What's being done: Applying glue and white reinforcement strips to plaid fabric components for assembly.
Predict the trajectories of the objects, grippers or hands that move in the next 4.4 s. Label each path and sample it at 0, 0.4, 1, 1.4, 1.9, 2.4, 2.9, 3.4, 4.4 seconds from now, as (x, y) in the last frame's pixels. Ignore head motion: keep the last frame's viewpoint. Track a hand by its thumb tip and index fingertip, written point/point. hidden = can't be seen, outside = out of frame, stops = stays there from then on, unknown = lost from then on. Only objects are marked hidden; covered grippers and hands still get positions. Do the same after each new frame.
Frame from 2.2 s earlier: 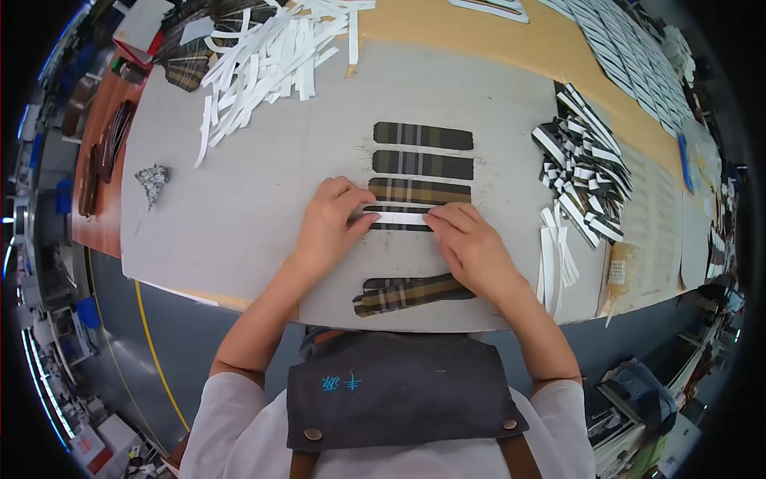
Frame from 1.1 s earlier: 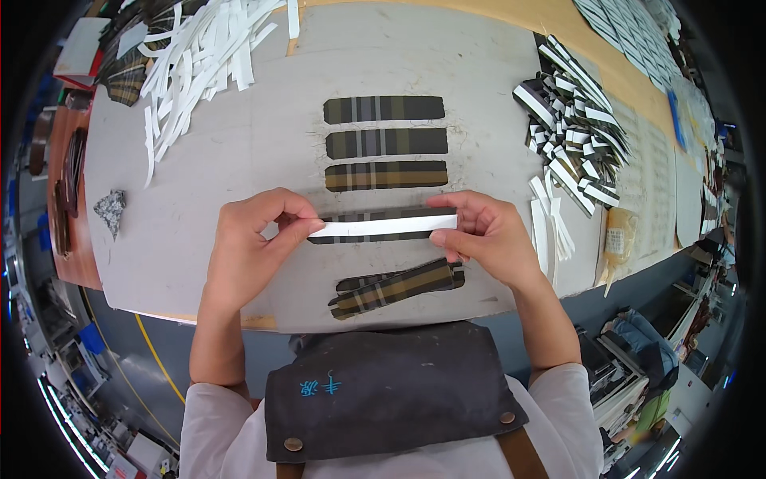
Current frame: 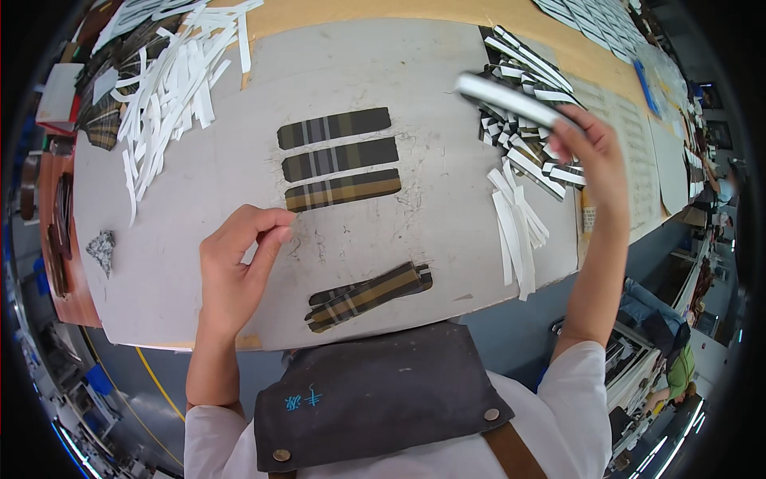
brown plaid fabric piece: (364, 298) (364, 298) (364, 298) (364, 298) (358, 298) (364, 236) (356, 220) stops
translucent glue squeeze bottle: (588, 216) (588, 216) (588, 216) (588, 216) (588, 216) (588, 216) (588, 216) (588, 216) (468, 136)
left hand: (285, 230)/(283, 219) (289, 244)/(285, 250) (302, 243)/(308, 239) (268, 218)/(270, 211) (344, 309)/(332, 301) (326, 240)/(324, 224) (319, 190)/(315, 151) (274, 178)/(257, 141) (329, 289)/(336, 265)
right hand: (555, 122)/(546, 111) (564, 160)/(566, 144) (513, 228)/(518, 207) (567, 205)/(571, 192) (389, 298)/(375, 278) (405, 227)/(404, 216) (394, 179)/(382, 144) (473, 166)/(481, 124) (510, 152)/(481, 101)

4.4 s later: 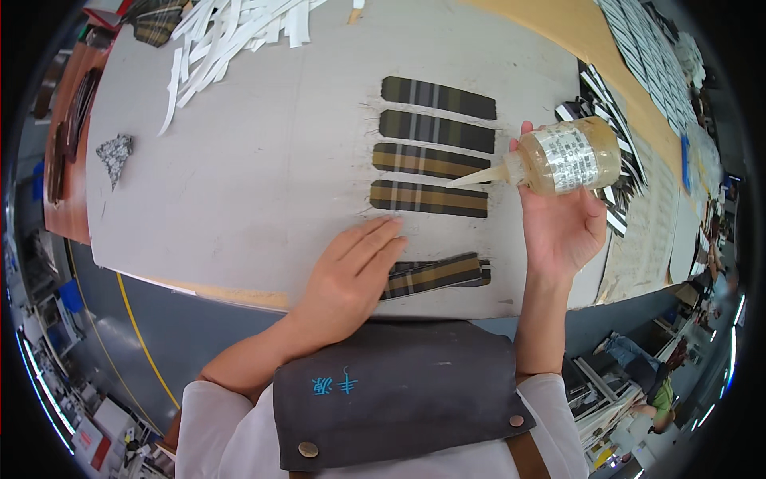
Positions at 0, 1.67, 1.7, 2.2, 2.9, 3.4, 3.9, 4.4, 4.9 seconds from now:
translucent glue squeeze bottle: (565, 157) (483, 188) (483, 188) (483, 181) (515, 188) (573, 210) (508, 187) (486, 179) (573, 208)
left hand: (378, 262)/(397, 239) (420, 267)/(415, 222) (420, 267)/(416, 221) (421, 266)/(417, 219) (415, 265)/(411, 222) unknown
right hand: (601, 185)/(577, 129) (440, 220)/(537, 137) (441, 218)/(542, 138) (445, 201)/(543, 146) (472, 196)/(559, 162) (551, 205)/(608, 197) (464, 201)/(546, 158) (449, 193)/(529, 145) (547, 201)/(606, 191)

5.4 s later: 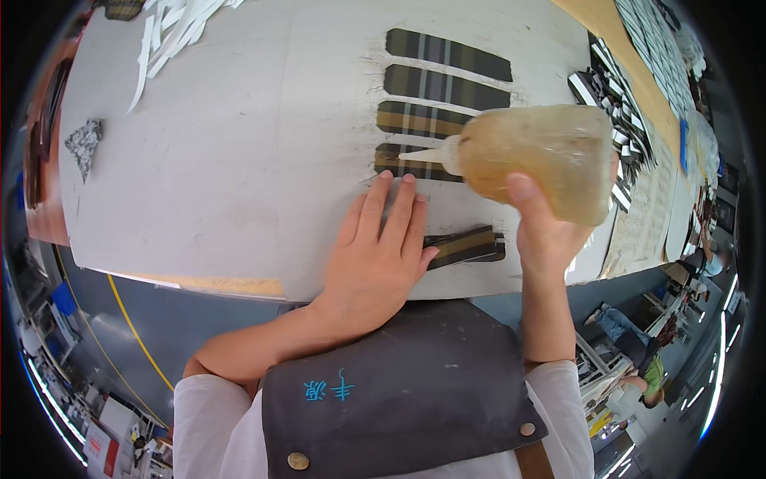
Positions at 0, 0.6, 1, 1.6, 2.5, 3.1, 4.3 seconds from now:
translucent glue squeeze bottle: (533, 158) (515, 166) (579, 190) (608, 153) (526, 105) (594, 152) (635, 171)
left hand: (419, 253)/(417, 200) (420, 252)/(414, 199) (411, 250)/(408, 199) (355, 186)/(370, 152) (355, 167)/(374, 132) (338, 164)/(366, 133) (336, 161)/(367, 134)
right hand: (503, 173)/(572, 131) (477, 181)/(566, 133) (548, 188)/(614, 174) (615, 166)/(617, 124) (473, 119)/(548, 73) (572, 146)/(612, 130) (646, 170)/(650, 151)

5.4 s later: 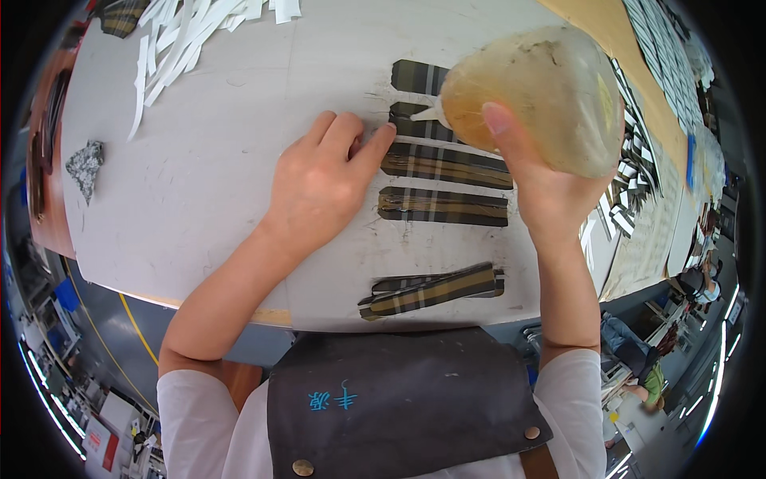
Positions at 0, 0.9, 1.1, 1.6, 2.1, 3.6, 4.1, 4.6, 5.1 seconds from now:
translucent glue squeeze bottle: (529, 101) (578, 130) (521, 106) (595, 149) (680, 171) (618, 108) (531, 50) (609, 112) (681, 263)
left hand: (356, 158)/(383, 129) (348, 161)/(380, 136) (351, 159)/(386, 135) (344, 159)/(379, 134) (334, 132)/(367, 108) (341, 106)/(378, 88) (365, 111)/(394, 96) (352, 107)/(383, 93) (350, 102)/(380, 89)
right hand: (486, 107)/(539, 62) (544, 130)/(603, 100) (466, 122)/(541, 72) (565, 144)/(615, 127) (697, 194)/(680, 140) (606, 99)/(624, 84) (494, 49)/(535, 23) (593, 105)/(613, 96) (691, 272)/(684, 239)

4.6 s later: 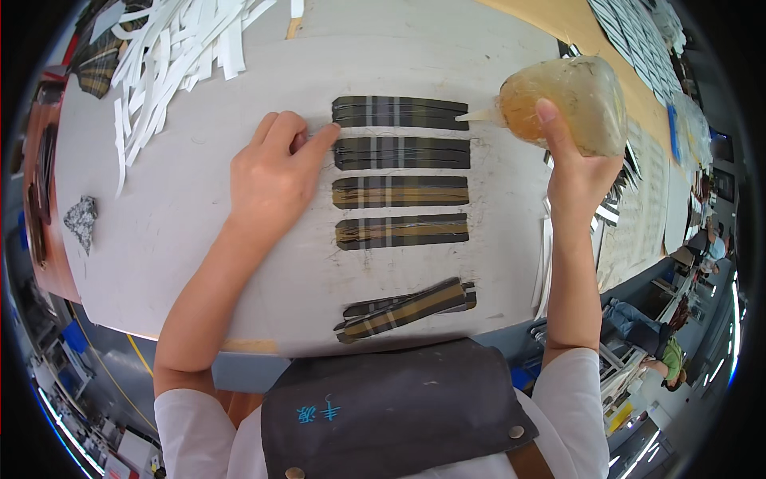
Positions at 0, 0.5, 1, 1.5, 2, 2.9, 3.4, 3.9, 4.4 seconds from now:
translucent glue squeeze bottle: (560, 104) (673, 240) (639, 249) (601, 258) stops
white reinforcement strip: hidden hidden hidden hidden (517, 272) (406, 247) (396, 233) stops
left hand: (306, 147)/(332, 129) (304, 143)/(328, 127) (274, 138)/(309, 108) (293, 224)/(334, 202) (441, 282)/(463, 266) (349, 251)/(339, 257) (339, 238)/(328, 248) (332, 240)/(323, 248) (331, 243)/(319, 250)
right hand: (540, 101)/(564, 85) (685, 248)/(673, 216) (576, 246)/(596, 230) (549, 236)/(552, 230) (529, 256)/(523, 253) (463, 246)/(465, 238) (460, 231)/(462, 220) (467, 227)/(471, 215) (469, 226)/(475, 216)

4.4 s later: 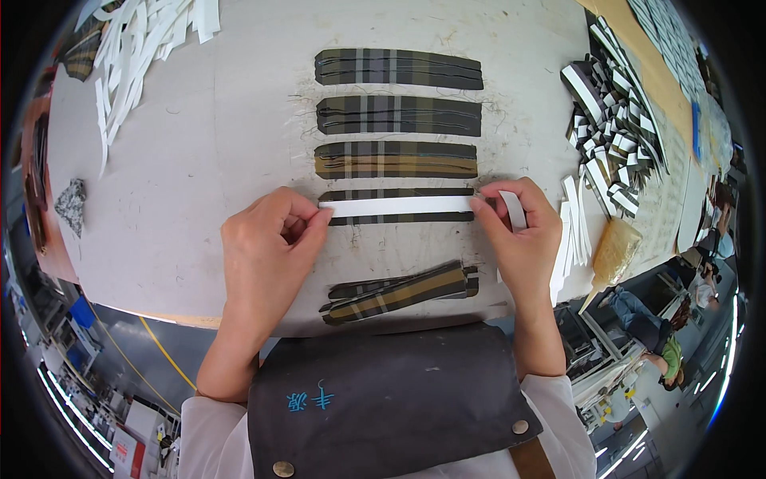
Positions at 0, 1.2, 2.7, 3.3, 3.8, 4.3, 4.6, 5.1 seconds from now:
white reinforcement strip: (513, 210) (403, 193) (402, 158) stops
white reinforcement strip: hidden hidden hidden (583, 212) (447, 186) (411, 127) (410, 128) (399, 128)
left hand: (322, 214)/(307, 223) (333, 195)/(338, 184) (300, 158)/(285, 138) (341, 165)/(338, 147) (387, 176)/(387, 176) (330, 129)/(318, 137) (327, 126)/(314, 131) (317, 127)/(304, 135)
right hand: (478, 202)/(486, 192) (473, 199)/(467, 189) (564, 215)/(577, 208) (586, 199)/(574, 197) (489, 204)/(484, 192) (488, 138)/(499, 146) (487, 137)/(495, 145) (481, 133)/(491, 141)

